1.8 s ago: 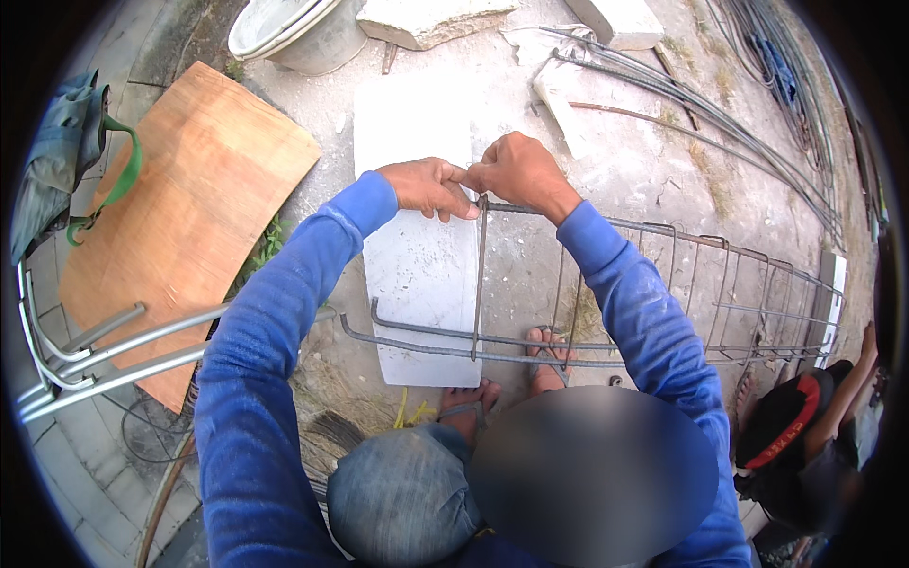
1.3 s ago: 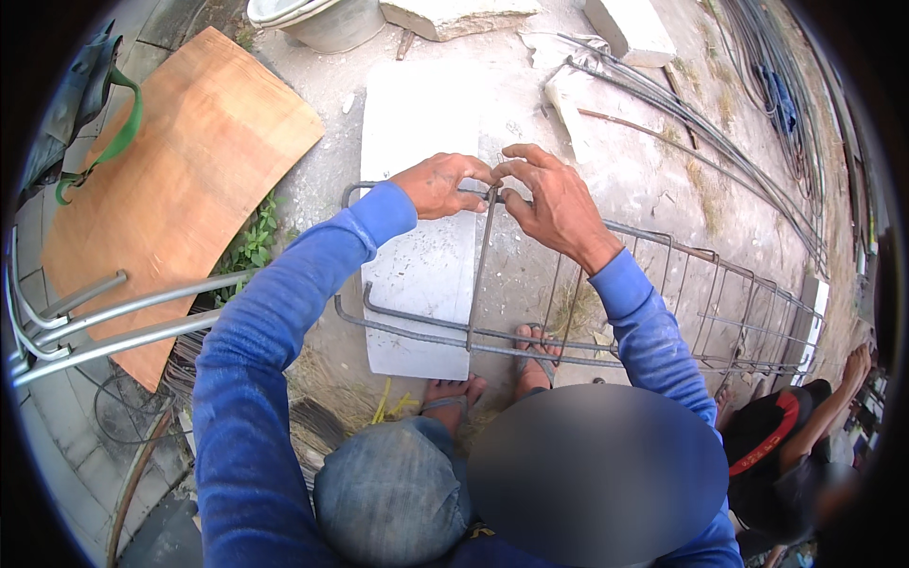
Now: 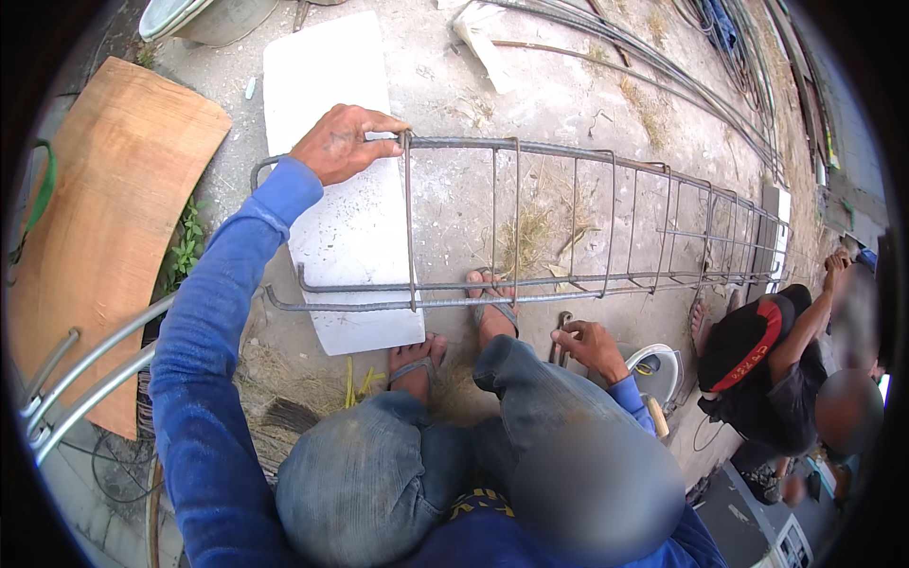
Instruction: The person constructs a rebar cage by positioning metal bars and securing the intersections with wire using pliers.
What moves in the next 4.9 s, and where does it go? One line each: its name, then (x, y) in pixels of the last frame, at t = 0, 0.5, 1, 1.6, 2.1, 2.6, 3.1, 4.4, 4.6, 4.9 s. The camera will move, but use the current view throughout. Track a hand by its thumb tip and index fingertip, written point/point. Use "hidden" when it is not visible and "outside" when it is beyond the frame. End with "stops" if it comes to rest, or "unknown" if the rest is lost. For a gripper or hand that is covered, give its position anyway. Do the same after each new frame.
long-handled steel pliers: (561, 342) (556, 350) (445, 226) (305, 172) (314, 176) (306, 182) (312, 246) (276, 191) (254, 274) (278, 271)
left hand: (389, 151)/(397, 131) (355, 162)/(364, 137) (318, 191)/(325, 166) (307, 193)/(320, 170) (308, 196)/(319, 173) (309, 197)/(322, 174) (309, 201)/(324, 168) (319, 198)/(310, 192) (311, 197)/(304, 196) (314, 192)/(314, 186)
right hand: (553, 333)/(566, 335) (554, 367)/(567, 358) (530, 258)/(474, 200) (384, 147)/(336, 135) (377, 144)/(353, 135) (327, 176)/(379, 169) (348, 266)/(370, 229) (304, 180)/(357, 153) (283, 283)/(338, 243) (326, 303)/(348, 217)

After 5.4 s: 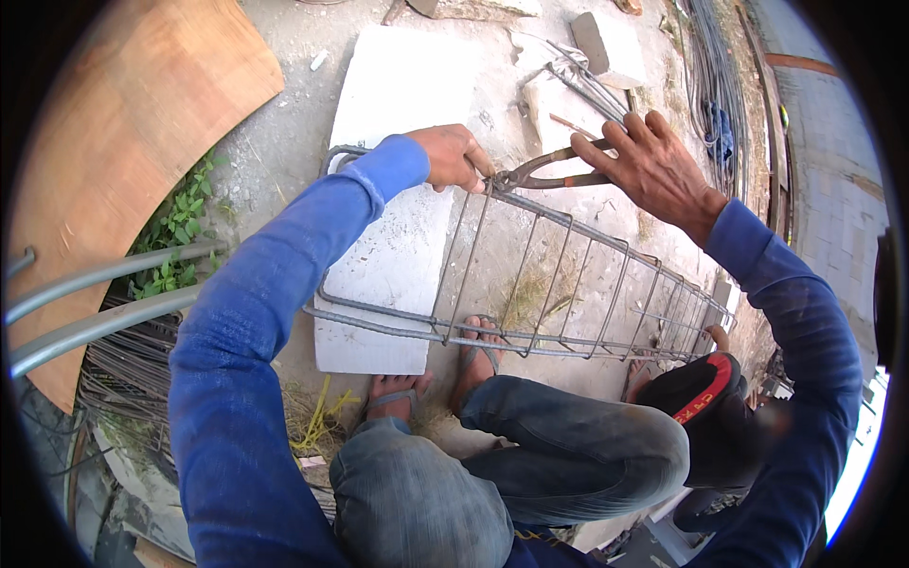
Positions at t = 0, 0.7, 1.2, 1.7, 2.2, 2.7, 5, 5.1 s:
long-handled steel pliers: (561, 168) (546, 122) (565, 128) (582, 177) (588, 173) (588, 182) (653, 233) (668, 254)
left hand: (480, 191)/(485, 175) (510, 175)/(497, 172) (517, 168)/(499, 168) (500, 177)/(481, 163) (499, 183)/(481, 172) (497, 184)/(481, 171) (594, 213)/(583, 192) (598, 217)/(588, 196)
right hand: (605, 157)/(582, 131) (582, 90)/(554, 79) (594, 115)/(610, 107) (628, 205)/(625, 192) (611, 171)/(626, 177) (625, 216)/(615, 204) (692, 279)/(696, 248) (701, 299)/(700, 275)

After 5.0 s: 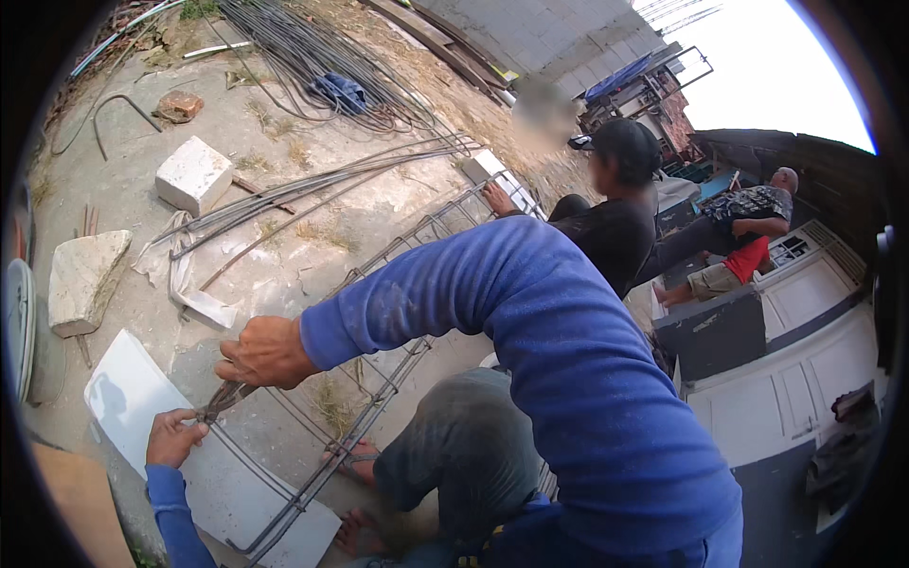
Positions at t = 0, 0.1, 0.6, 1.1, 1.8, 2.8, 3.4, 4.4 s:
long-handled steel pliers: (227, 395) (240, 391) (527, 399) (507, 456) (520, 437) stops
coil of dark tie wire: hidden hidden (569, 443) (569, 443) (569, 443) (656, 452) (703, 412) (637, 445)
left hand: (205, 430)/(196, 416) (209, 427)/(201, 411) (307, 481)/(263, 458) outside (599, 502)/(559, 490) (555, 475)/(514, 457) (544, 482)/(503, 466) (540, 478)/(500, 462)
right hand: (275, 380)/(250, 359) (293, 383)/(279, 362) (577, 419)/(570, 419) (566, 468)/(554, 461) (580, 450)/(580, 432) (695, 429)/(687, 430) (705, 418)/(706, 416) (594, 453)/(594, 454)

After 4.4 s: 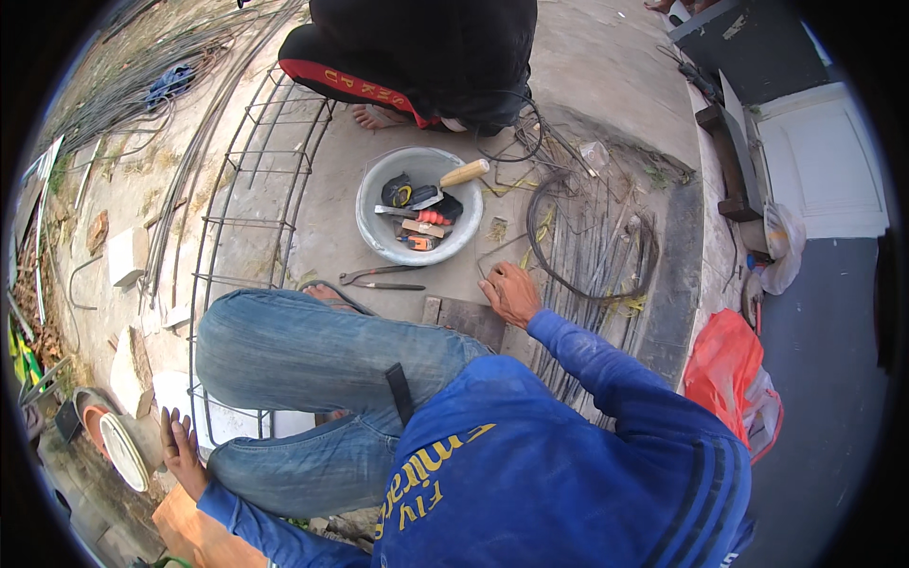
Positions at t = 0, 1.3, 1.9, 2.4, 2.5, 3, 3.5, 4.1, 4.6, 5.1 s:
coil of dark tie wire: (591, 239) (598, 259) (567, 247) stops
thin strand of tie wire: hidden (530, 271) (505, 248) (62, 397) (82, 353) (69, 358) (122, 396) (101, 373) (88, 373) (82, 371)
left hand: (171, 421)/(165, 406) (576, 280)/(580, 268) unknown
right hand: (490, 274)/(500, 274) (535, 286)/(541, 272) (506, 257)/(510, 259) (63, 418)/(84, 408) (74, 365)/(86, 356) (62, 349)/(118, 380) (130, 410)/(150, 385) (113, 381)/(120, 367) (81, 383)/(95, 361) (52, 356)/(74, 358)

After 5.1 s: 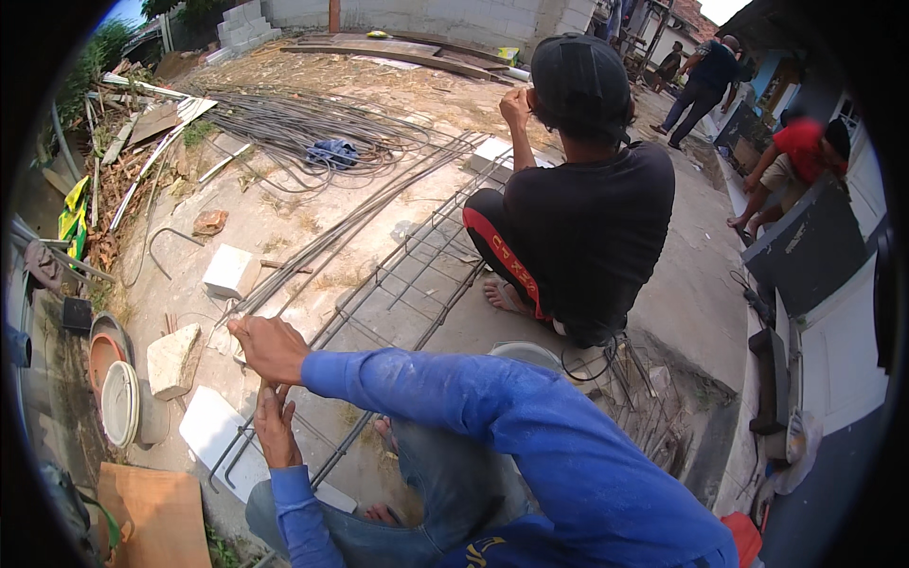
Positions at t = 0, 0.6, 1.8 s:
thin strand of tie wire: (250, 361) (222, 447) (221, 439)
left hand: (266, 387)/(269, 371) (191, 440)/(199, 422) (203, 447)/(208, 433)
right hand: (233, 324)/(249, 344) (217, 450)/(236, 437) (223, 445)/(237, 436)

